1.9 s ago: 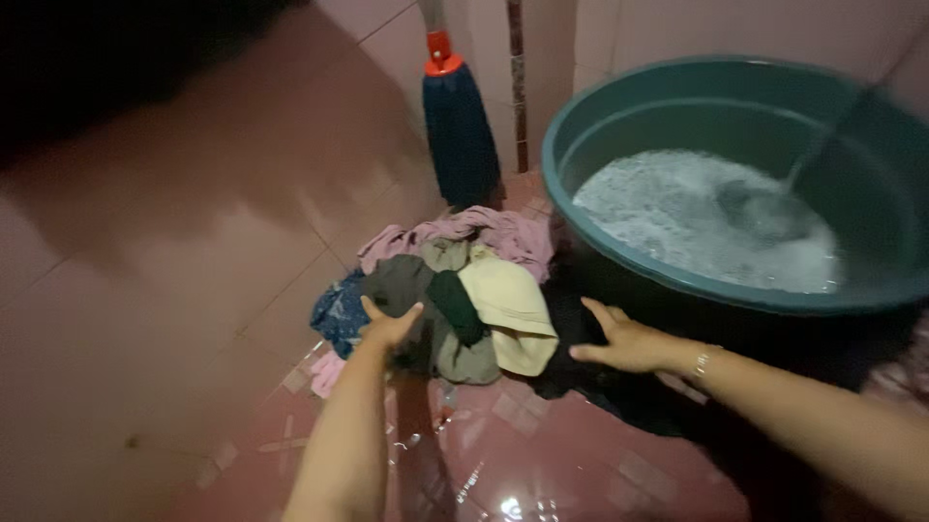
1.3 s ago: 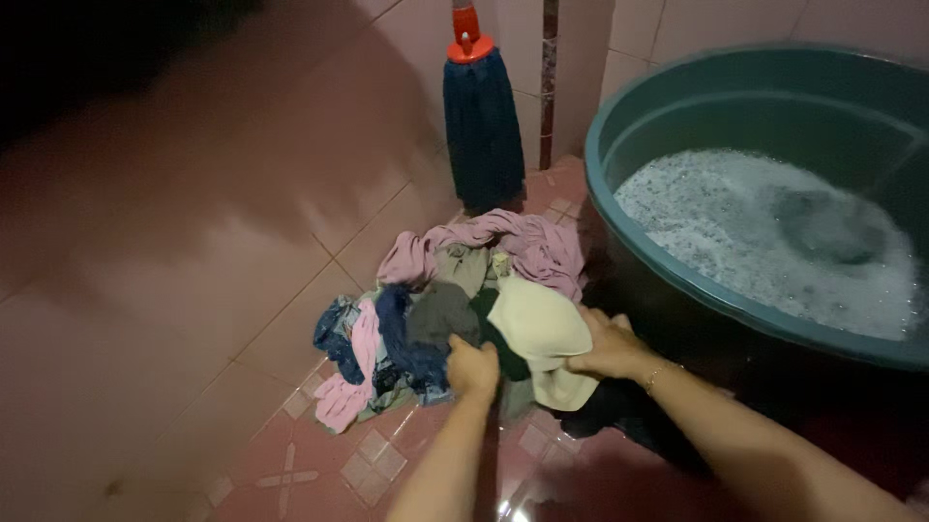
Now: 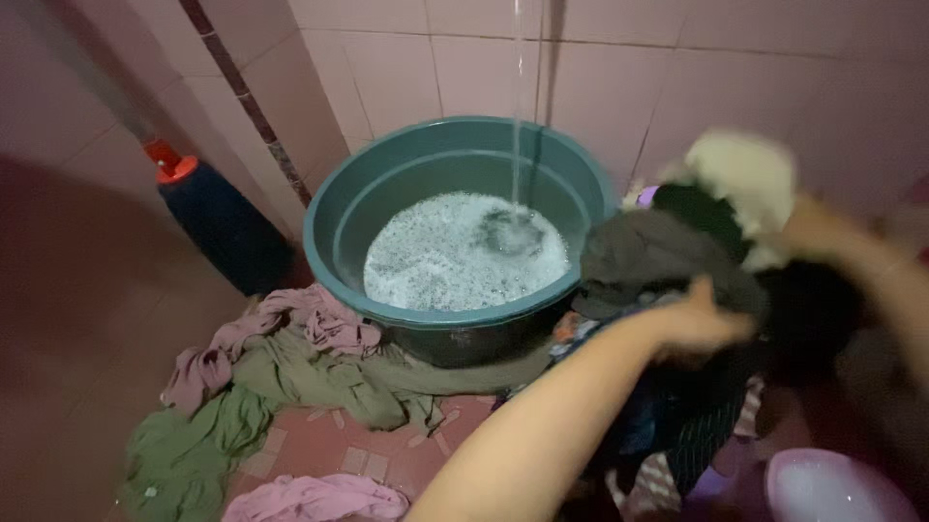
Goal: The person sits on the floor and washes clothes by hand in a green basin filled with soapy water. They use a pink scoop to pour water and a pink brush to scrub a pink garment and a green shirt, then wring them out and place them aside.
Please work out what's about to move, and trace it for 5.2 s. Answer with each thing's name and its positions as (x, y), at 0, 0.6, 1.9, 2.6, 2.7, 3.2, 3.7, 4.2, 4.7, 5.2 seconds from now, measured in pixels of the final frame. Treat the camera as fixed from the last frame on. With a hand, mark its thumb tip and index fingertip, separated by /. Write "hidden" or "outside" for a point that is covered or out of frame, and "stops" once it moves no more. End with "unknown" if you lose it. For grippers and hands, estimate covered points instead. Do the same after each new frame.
bundle of cream and dark clothes: (697, 261) (786, 276) stops
olive-gray garment: (363, 380) (363, 380) (541, 399) (521, 412) (901, 515) stops
dark blue garment: (631, 406) (455, 423) (563, 465) stops
left hand: (741, 317)/(706, 257) (416, 395)/(426, 410) (460, 447)/(459, 407) (381, 485)/(380, 430) (359, 473)/(362, 424) (236, 455)/(242, 429) (255, 446)/(267, 428) (306, 486)/(305, 477) outside/(335, 514) outside
right hand: (857, 204)/(860, 202) (473, 361)/(447, 340) (627, 365)/(631, 354) (591, 370)/(577, 315) (543, 360)/(529, 325) (383, 326)/(362, 269) (421, 301)/(418, 284) (444, 337)/(436, 312) (567, 434)/(525, 399) (488, 429)/(461, 398)

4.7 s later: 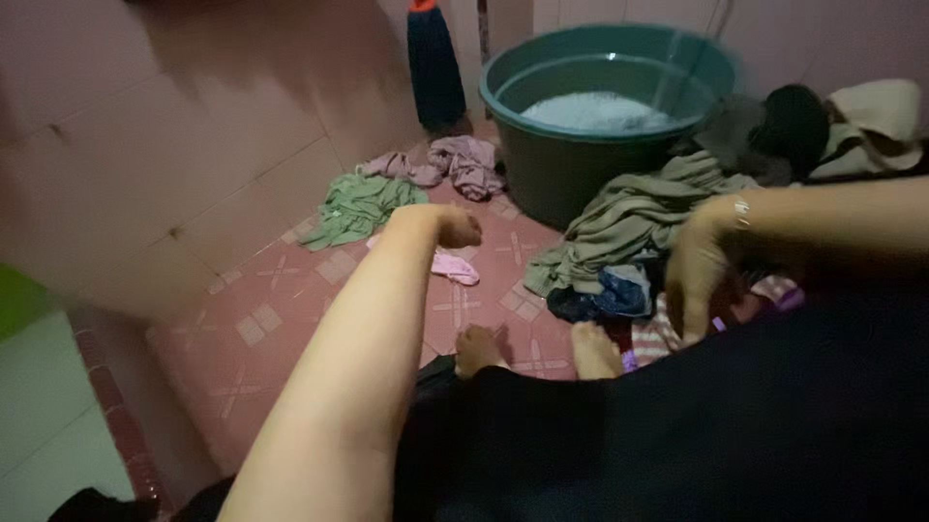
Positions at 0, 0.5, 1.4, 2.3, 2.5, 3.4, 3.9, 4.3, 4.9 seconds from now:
pink heart-shaped scoop: hidden hidden outside outside outside (907, 511) (886, 503) (858, 486) (863, 492)
left hand: (471, 242)/(468, 238) (423, 274)/(423, 266) (862, 291)/(848, 287) outside outside (854, 459)/(828, 449) (812, 472)/(798, 439) (796, 476)/(780, 449) (789, 496)/(776, 477)
right hand: (648, 239)/(629, 219) (598, 202)/(587, 189) outside outside outside outside outside outside outside

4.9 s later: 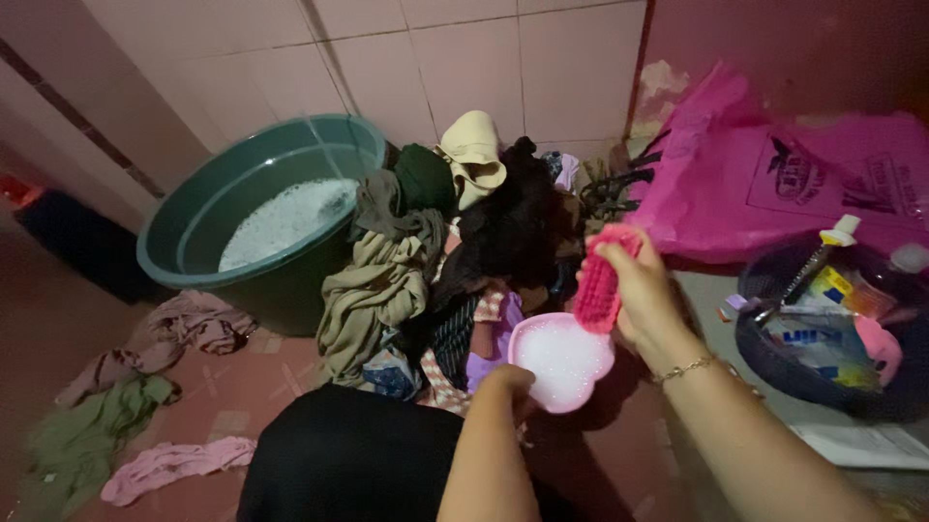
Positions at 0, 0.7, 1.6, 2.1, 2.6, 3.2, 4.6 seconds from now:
pink underwear: (177, 465) (177, 465) (177, 465) (177, 465) (177, 465) (148, 463) outside
pink heart-shaped scoop: (560, 361) (566, 336) (196, 302) (226, 352) (242, 346) (214, 382) (214, 382)
pink scrub brush: (604, 278) (628, 311) (275, 242) (257, 353) (264, 357) (238, 380) outside
left hand: (533, 402)/(525, 392) (521, 384)/(514, 381) (143, 351)/(171, 355) (240, 382)/(250, 387) (258, 373)/(266, 379) (175, 483)/(165, 473) outside
right hand: (600, 246)/(607, 230) (596, 304)/(600, 284) (229, 251)/(229, 238) (217, 346)/(221, 334) (225, 356)/(230, 348) (192, 376)/(197, 374) outside

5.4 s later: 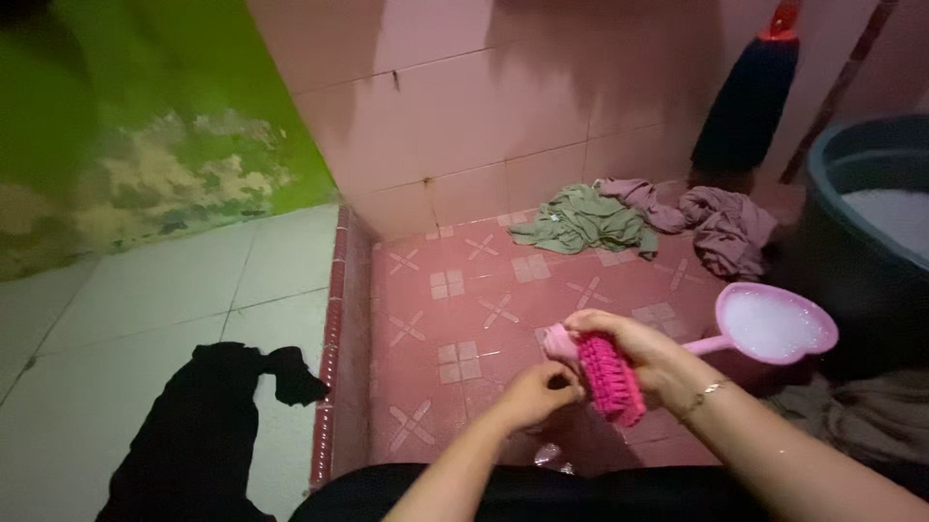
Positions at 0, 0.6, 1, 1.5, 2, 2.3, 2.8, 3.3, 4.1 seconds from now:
pink underwear: (562, 351) (552, 367) (564, 366) (560, 330) (574, 325) (582, 329) (591, 350) (548, 376) (598, 373)
pink scrub brush: (611, 380) (624, 418) (642, 387) (698, 325) (743, 314) (757, 287) (725, 315) (647, 409) (672, 393)
left hand: (582, 393)/(575, 385) (533, 349)/(545, 337) (523, 373)/(535, 328) (504, 327)/(508, 274) (507, 276)/(518, 260) (494, 354)/(520, 338) (526, 321)/(553, 317) (525, 317)/(532, 337) (582, 388)/(582, 380)
right hand: (578, 320)/(571, 327) (574, 392)/(562, 376) (602, 336)/(604, 335) (639, 270)/(637, 274) (667, 271)/(658, 277) (688, 234)/(667, 247) (662, 284)/(646, 272) (602, 361)/(590, 365) (628, 328)/(617, 336)

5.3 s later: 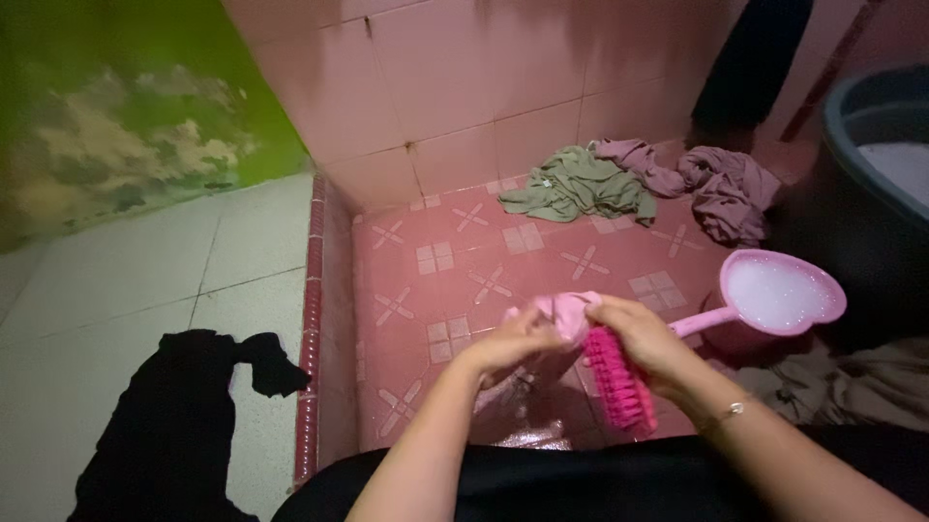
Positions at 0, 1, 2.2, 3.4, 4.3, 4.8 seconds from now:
pink underwear: (555, 322) (567, 225) (546, 289) (520, 286) (512, 296) (509, 295)
pink scrub brush: (620, 380) (680, 245) (775, 287) (499, 313) (522, 243) (498, 264)
left hand: (563, 338)/(560, 315) (525, 199)/(516, 219) (572, 351)/(556, 325) (500, 371)/(520, 349) (502, 382)/(519, 346) (503, 390)/(519, 352)
right hand: (593, 310)/(575, 313) (633, 180)/(628, 199) (757, 298)/(788, 278) (505, 319)/(507, 306) (520, 277)/(518, 269) (504, 291)/(505, 282)

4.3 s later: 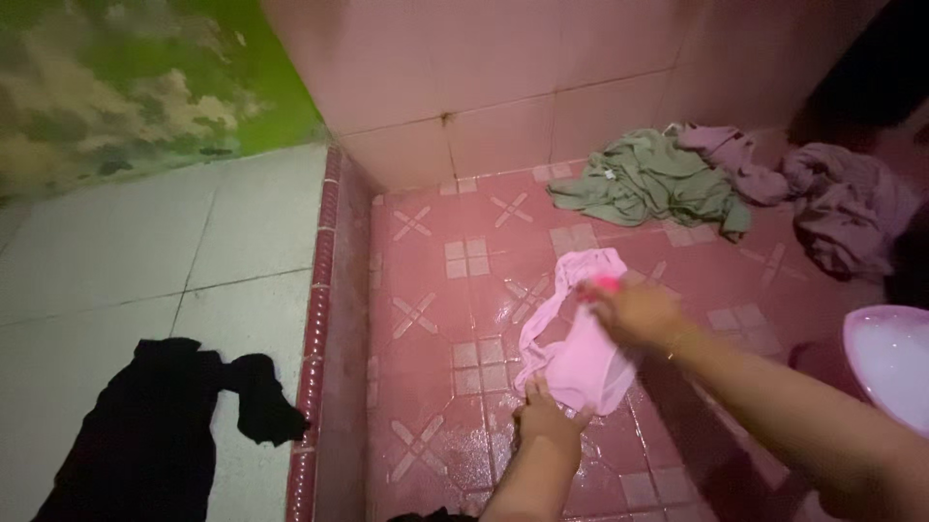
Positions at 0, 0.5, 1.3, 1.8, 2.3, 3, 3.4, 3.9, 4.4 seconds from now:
pink underwear: (581, 341) (577, 339) (579, 345) (587, 325) (577, 340) (578, 324) (589, 326) (593, 333) (617, 320)
pink scrub brush: (607, 290) (575, 316) (604, 282) (558, 363) (586, 315) (562, 365) (580, 360) (637, 276) (734, 324)
left hand: (569, 454)/(588, 404) (570, 464)/(588, 411) (568, 469)/(588, 413) (565, 477)/(587, 414) (572, 464)/(588, 411) (563, 466)/(589, 410) (562, 451)/(595, 413) (584, 461)/(593, 409) (621, 404)/(610, 398)
right hand: (597, 325)/(591, 309) (575, 342)/(573, 325) (598, 311)/(588, 292) (558, 333)/(572, 326) (574, 334)/(572, 326) (574, 388)/(552, 373) (580, 380)/(558, 358) (621, 293)/(625, 285) (646, 386)/(629, 331)

